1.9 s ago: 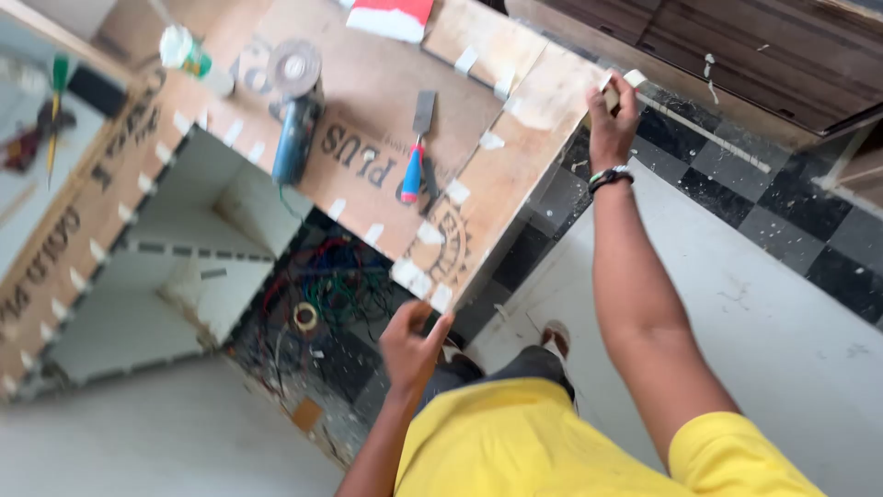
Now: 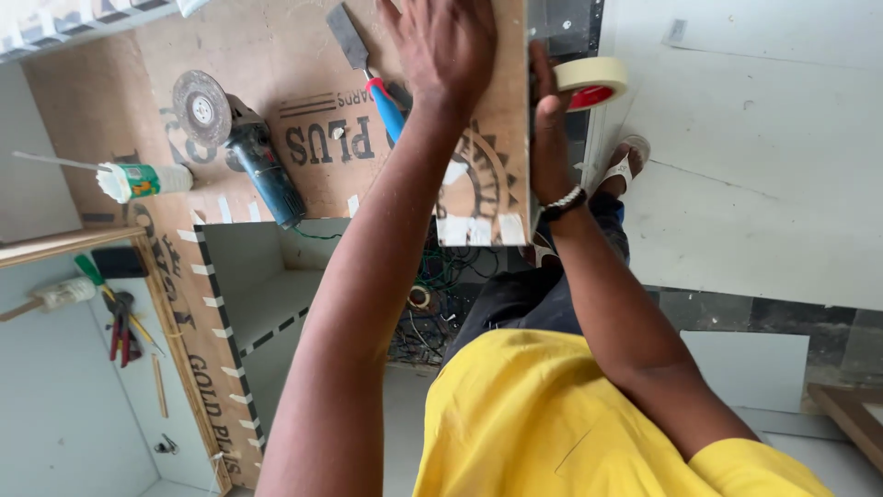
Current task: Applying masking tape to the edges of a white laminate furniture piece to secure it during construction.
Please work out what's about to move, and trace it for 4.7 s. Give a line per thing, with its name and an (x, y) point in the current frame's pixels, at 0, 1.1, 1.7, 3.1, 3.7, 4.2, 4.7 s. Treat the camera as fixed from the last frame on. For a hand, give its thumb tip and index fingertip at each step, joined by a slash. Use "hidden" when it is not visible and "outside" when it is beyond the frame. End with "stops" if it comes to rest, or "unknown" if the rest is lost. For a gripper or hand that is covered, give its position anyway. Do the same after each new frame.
masking tape roll with red core: (588, 83) (774, 295) outside outside outside outside outside
left hand: outside (522, 244)/(531, 175) (521, 241)/(525, 214) outside outside outside outside
right hand: (559, 110)/(538, 52) (785, 269)/(774, 266) outside outside outside outside outside

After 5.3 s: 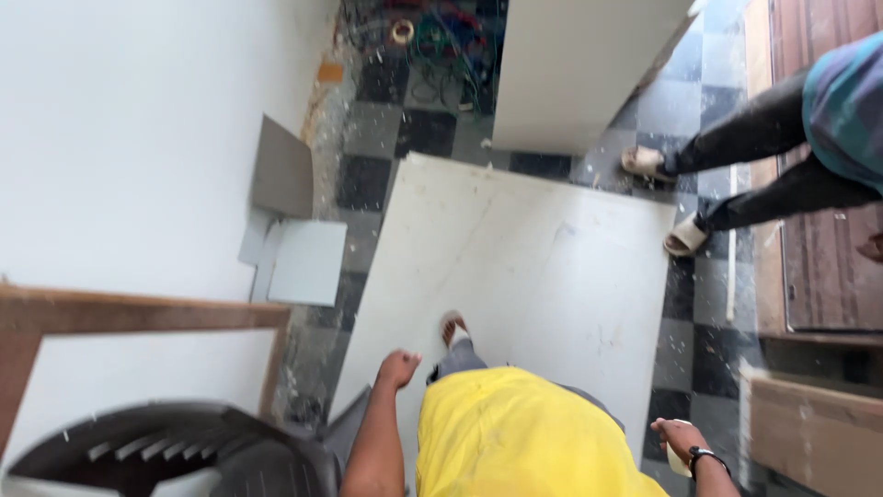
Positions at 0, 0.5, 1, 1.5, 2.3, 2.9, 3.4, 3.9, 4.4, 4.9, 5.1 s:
masking tape roll with red core: (676, 450) (586, 277) (634, 230) (640, 211) (569, 187) (573, 182) (382, 162) (341, 145) outside outside outside
left hand: (421, 355)/(411, 360) (377, 146)/(421, 150) outside outside outside outside outside outside outside outside outside
right hand: (656, 418)/(652, 428) (569, 276)/(567, 287) (621, 217)/(612, 227) (630, 198)/(619, 208) (562, 176)/(553, 186) (569, 170)/(559, 178) (396, 156)/(394, 158) (351, 141)/(345, 137) (398, 1)/(427, 29) outside outside

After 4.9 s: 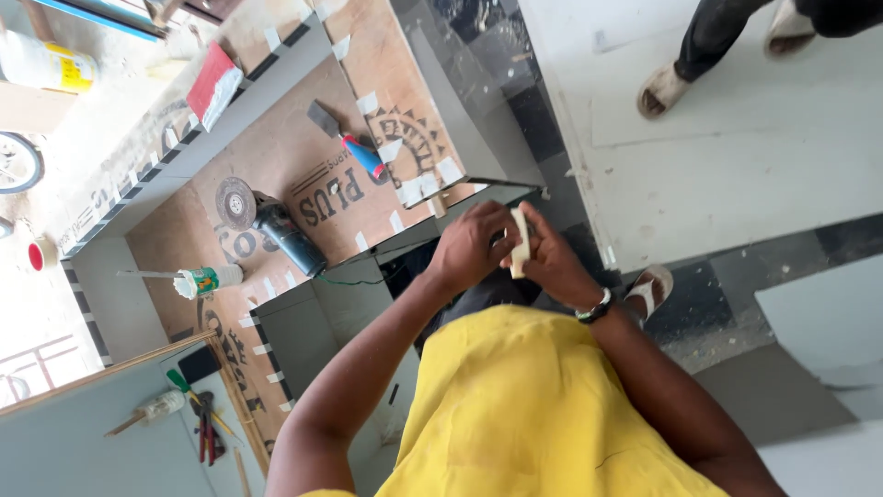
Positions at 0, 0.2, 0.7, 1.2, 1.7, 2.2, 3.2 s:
masking tape roll with red core: (519, 242) (506, 226) (543, 266) (729, 235) (729, 38) outside (509, 47)
left hand: (513, 241)/(513, 232) (500, 240)/(505, 205) (514, 269)/(510, 256) (525, 246)/(512, 244) (555, 220)/(554, 231) (553, 179)/(546, 207) (542, 164)/(540, 178)
right hand: (518, 261)/(523, 205) (512, 253)/(526, 191) (543, 280)/(555, 231) (735, 245)/(740, 198) (715, 9)/(703, 8) outside (515, 71)/(497, 70)

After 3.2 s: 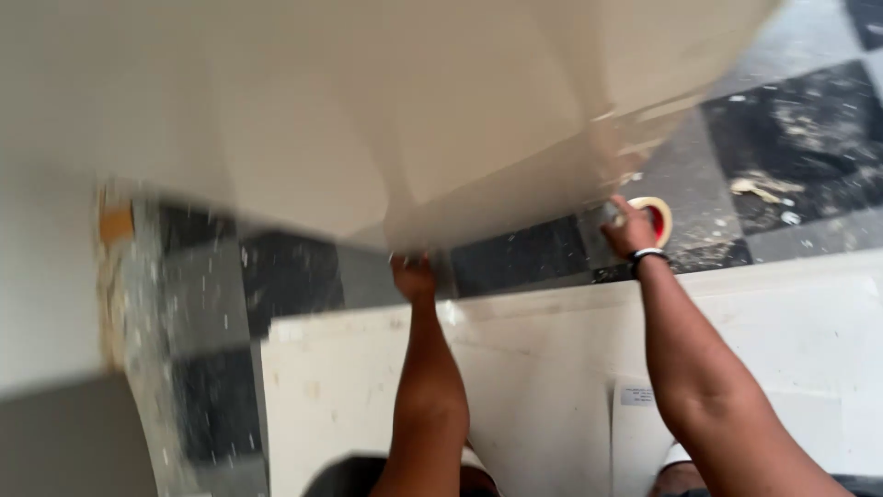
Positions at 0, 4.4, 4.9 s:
masking tape roll with red core: (647, 222) (669, 221) (691, 217)
left hand: (427, 249)/(407, 243) outside (572, 348)/(493, 284)
right hand: (601, 226)/(612, 195) (690, 199)/(698, 190) (713, 191)/(716, 173)

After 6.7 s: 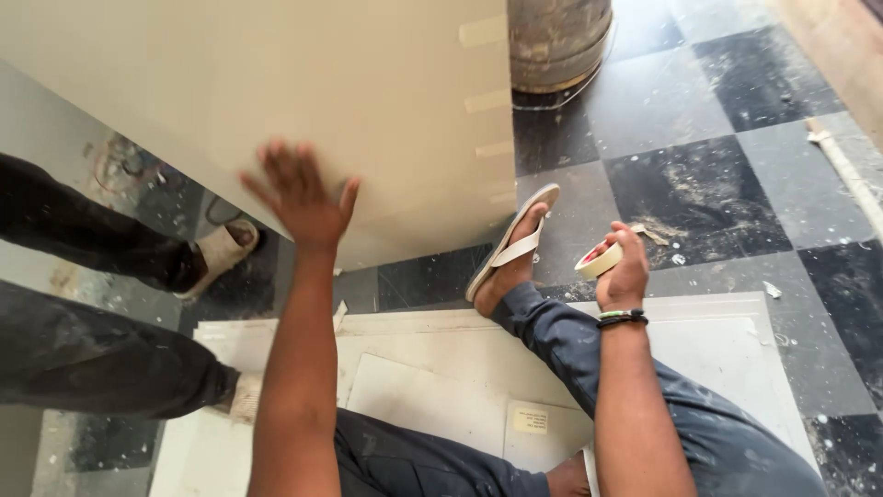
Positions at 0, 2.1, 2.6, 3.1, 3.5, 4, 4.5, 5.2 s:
masking tape roll with red core: (600, 258) (401, 223) (335, 276) (396, 338) (425, 320) (438, 326) (423, 333) (393, 315)
right hand: (622, 232)/(618, 223) (379, 210)/(420, 168) (315, 267)/(338, 232) (383, 321)/(397, 294) (423, 307)/(432, 284) (444, 310)/(448, 291) (427, 317)/(430, 299) (395, 302)/(403, 285)

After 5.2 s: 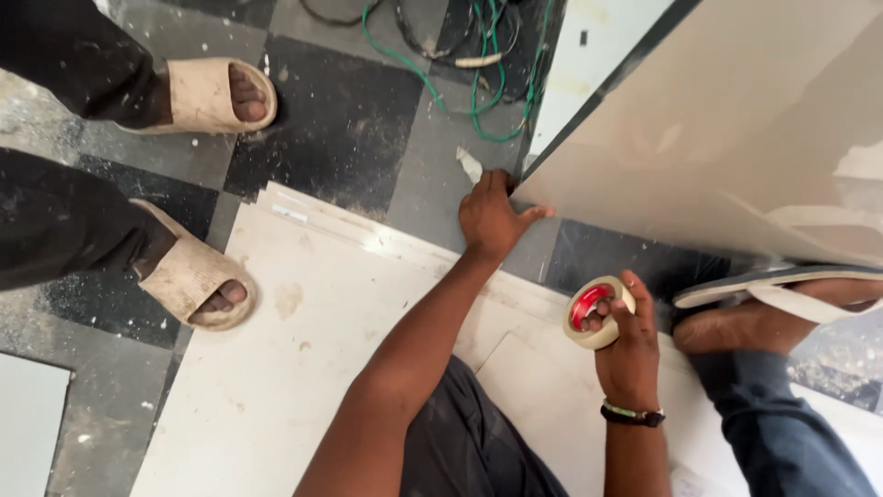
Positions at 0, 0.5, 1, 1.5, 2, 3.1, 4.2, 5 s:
masking tape roll with red core: (597, 312) (613, 371) (548, 415) (630, 392) (613, 351) (620, 405) (619, 386) (631, 359)
left hand: (552, 212)/(509, 187) (531, 309)/(531, 307) (563, 425)/(548, 382) (638, 416)/(636, 404) (606, 374)/(603, 340) (599, 390)/(595, 376) outside unknown
right hand: (618, 302)/(624, 274) (602, 369)/(638, 322) (549, 453)/(563, 372) (606, 416)/(651, 342) (587, 372)/(636, 298) (590, 402)/(595, 325) (605, 393)/(611, 335) (635, 354)/(630, 306)

